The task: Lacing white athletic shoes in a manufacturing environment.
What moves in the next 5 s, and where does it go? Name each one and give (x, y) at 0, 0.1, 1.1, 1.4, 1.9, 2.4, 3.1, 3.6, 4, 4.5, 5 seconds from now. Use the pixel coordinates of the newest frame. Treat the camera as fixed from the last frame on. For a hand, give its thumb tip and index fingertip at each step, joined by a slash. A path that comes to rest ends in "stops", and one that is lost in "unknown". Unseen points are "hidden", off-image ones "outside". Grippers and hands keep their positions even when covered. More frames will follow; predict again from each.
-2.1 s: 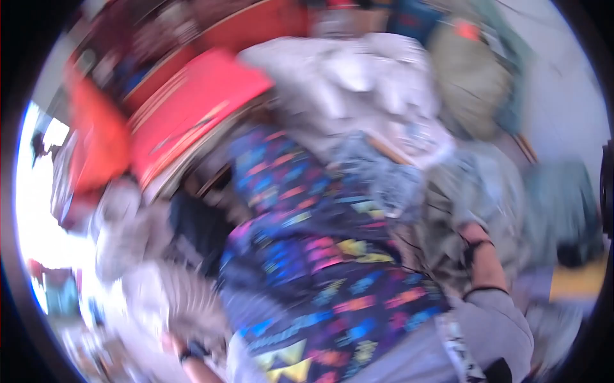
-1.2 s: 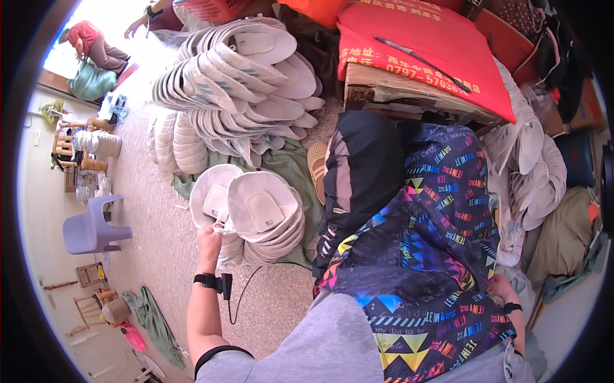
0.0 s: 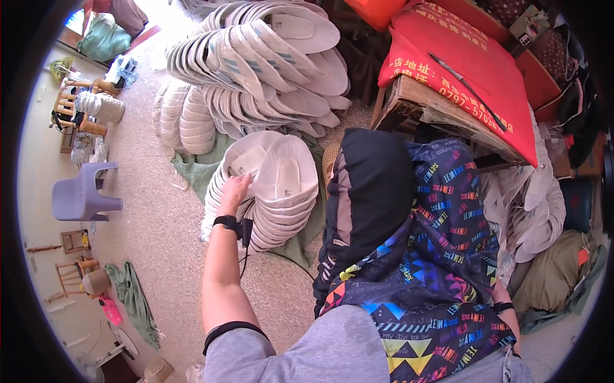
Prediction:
bundle of nested white shoe uppers: (261, 190) (263, 193) (269, 203) stops
white athletic shoe upper with blue stripes: (287, 170) (289, 173) (313, 185) (313, 185) (313, 185) (313, 185) (299, 160) (284, 69) (584, 206) (520, 199) (495, 199)
white fabric tie strip: (251, 178) (256, 179) (261, 190) (271, 191) (237, 166) (288, 178) hidden hidden hidden hidden hidden
left hand: (249, 178)/(249, 183) (259, 179)/(253, 185) (226, 164)/(228, 162) (268, 189)/(277, 199) (210, 124)/(211, 116) (298, 214)/(303, 202) (298, 186)/(291, 181) (201, 114)/(208, 104) (515, 128)/(509, 118) (453, 102)/(466, 111) (486, 166)/(468, 116)
right hand: (480, 277)/(478, 268) (479, 276)/(478, 268) (475, 268)/(473, 260) (476, 269)/(475, 262) (473, 271)/(472, 264) (472, 269)/(470, 262) (472, 258)/(471, 251) (483, 223)/(481, 218) (505, 189)/(512, 161) (512, 189)/(495, 175) (503, 167)/(504, 150)

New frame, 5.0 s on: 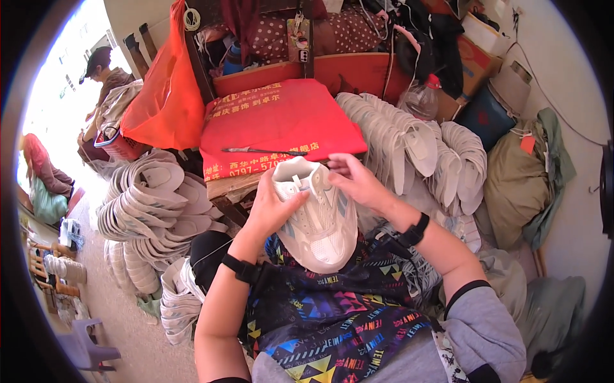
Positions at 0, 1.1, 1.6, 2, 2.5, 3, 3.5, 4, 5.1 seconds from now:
white athletic shoe upper with blue stripes: (315, 214) (328, 215) (325, 216) (324, 216) (323, 216) (322, 216) (317, 214) (317, 214) (311, 218)
light blue shoelace: hidden hidden hidden hidden hidden (407, 230) (429, 179) (334, 232) (323, 229)
left hand: (302, 194)/(274, 168) (291, 212)/(266, 192) (287, 212)/(263, 191) unknown
right hand: (327, 179)/(331, 162) (411, 261)/(410, 264) (422, 256)/(422, 260) (399, 263)/(405, 262) (422, 266)/(424, 266) (406, 239)/(407, 231) (432, 171)/(433, 175) (345, 227)/(347, 227) (334, 224)/(334, 220)

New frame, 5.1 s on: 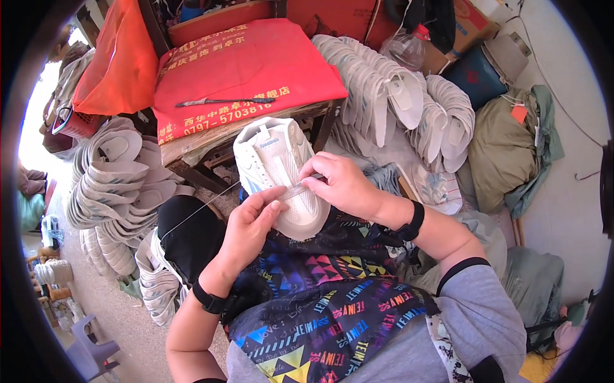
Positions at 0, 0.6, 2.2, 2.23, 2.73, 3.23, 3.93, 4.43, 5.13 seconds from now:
light blue shoelace: (296, 189) (290, 190) (294, 195) (295, 194) (290, 200) (286, 191) (284, 193) (287, 192) (280, 192)
left hand: (276, 204)/(282, 192) (277, 202)/(279, 191) (109, 333)/(112, 332) (107, 334)/(112, 333) (102, 282)/(96, 267) (265, 201)/(263, 206) (270, 200)/(266, 212) (270, 202)/(263, 206) (264, 207)/(266, 193)
right hand: (308, 182)/(307, 178) (295, 185)/(299, 183) (411, 171)/(405, 170) (425, 172)/(419, 168) (467, 178)/(468, 181) (313, 178)/(312, 180) (303, 186)/(311, 183) (312, 191)/(315, 186) (307, 184)/(290, 174)

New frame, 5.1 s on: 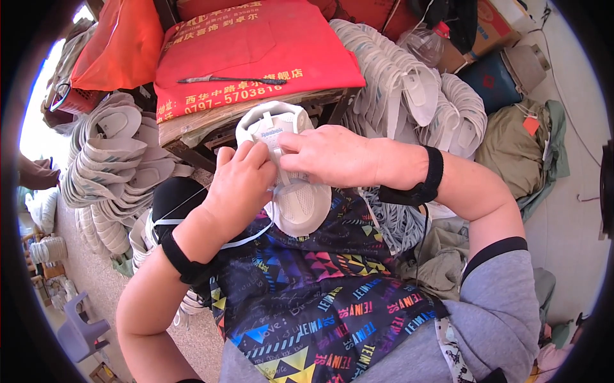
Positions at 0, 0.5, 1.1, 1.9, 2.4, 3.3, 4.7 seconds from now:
light blue shoelace: (283, 182) (274, 192) (282, 181) (274, 189) (349, 98) (278, 171) (259, 169)
left hand: (265, 196)/(268, 182) (271, 183)/(266, 185) (272, 161)/(278, 167) (251, 164)/(257, 156) (312, 203)/(333, 182) (216, 167)/(229, 185) (274, 192)/(263, 184)
right hand: (312, 175)/(295, 164) (307, 177)/(302, 163) (290, 163)/(297, 170) (287, 184)/(284, 177) unknown

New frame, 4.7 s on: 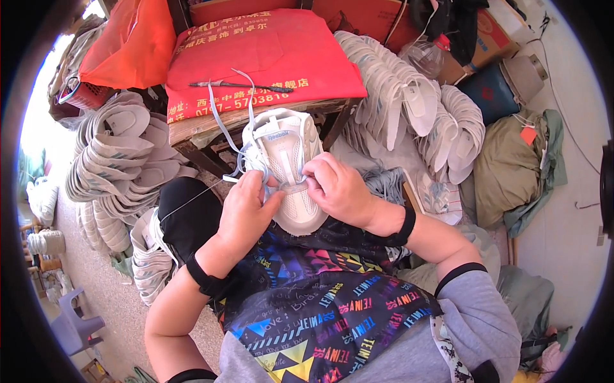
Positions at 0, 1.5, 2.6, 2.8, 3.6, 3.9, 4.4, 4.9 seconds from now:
light blue shoelace: (264, 172) (211, 122) (292, 183) (284, 178) (288, 180) (286, 181) (283, 187) (270, 196)
right hand: (310, 182)/(311, 171) (278, 203)/(267, 172) (492, 124)/(495, 130) (424, 121)/(416, 119) (316, 165)/(319, 161) (310, 176)/(303, 161) (311, 165)/(301, 157) (308, 175)/(309, 167)

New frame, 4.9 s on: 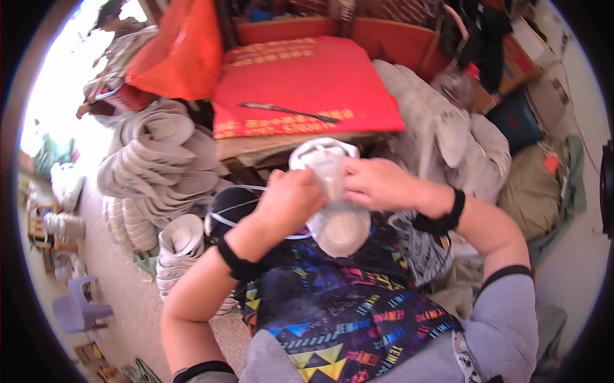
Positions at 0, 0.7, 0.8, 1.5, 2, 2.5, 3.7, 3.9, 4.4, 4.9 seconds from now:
white athletic shoe upper with blue stripes: (332, 195) (328, 196) (330, 196) (331, 194) (354, 194) (337, 196) stops
light blue shoelace: (312, 215) (337, 205) (336, 199) (331, 183) (395, 159) (316, 194) (339, 180) (346, 156) (317, 184) (320, 184)
left hand: (321, 204)/(311, 201) (336, 189)/(339, 193) (330, 185)/(331, 174) (329, 180)/(338, 163) (353, 237)/(345, 259) (256, 164)/(273, 189) (282, 79)/(290, 128) outside/(225, 53) (312, 206)/(313, 195) (317, 206)/(312, 202)
right hand: (349, 199)/(351, 191) (347, 189)/(347, 198) (349, 181)/(347, 182) (375, 122)/(368, 115) (437, 28)/(430, 24) (358, 224)/(364, 215) (351, 253)/(347, 242) (353, 255)/(347, 245) (355, 205)/(353, 195) (352, 205)/(351, 193)

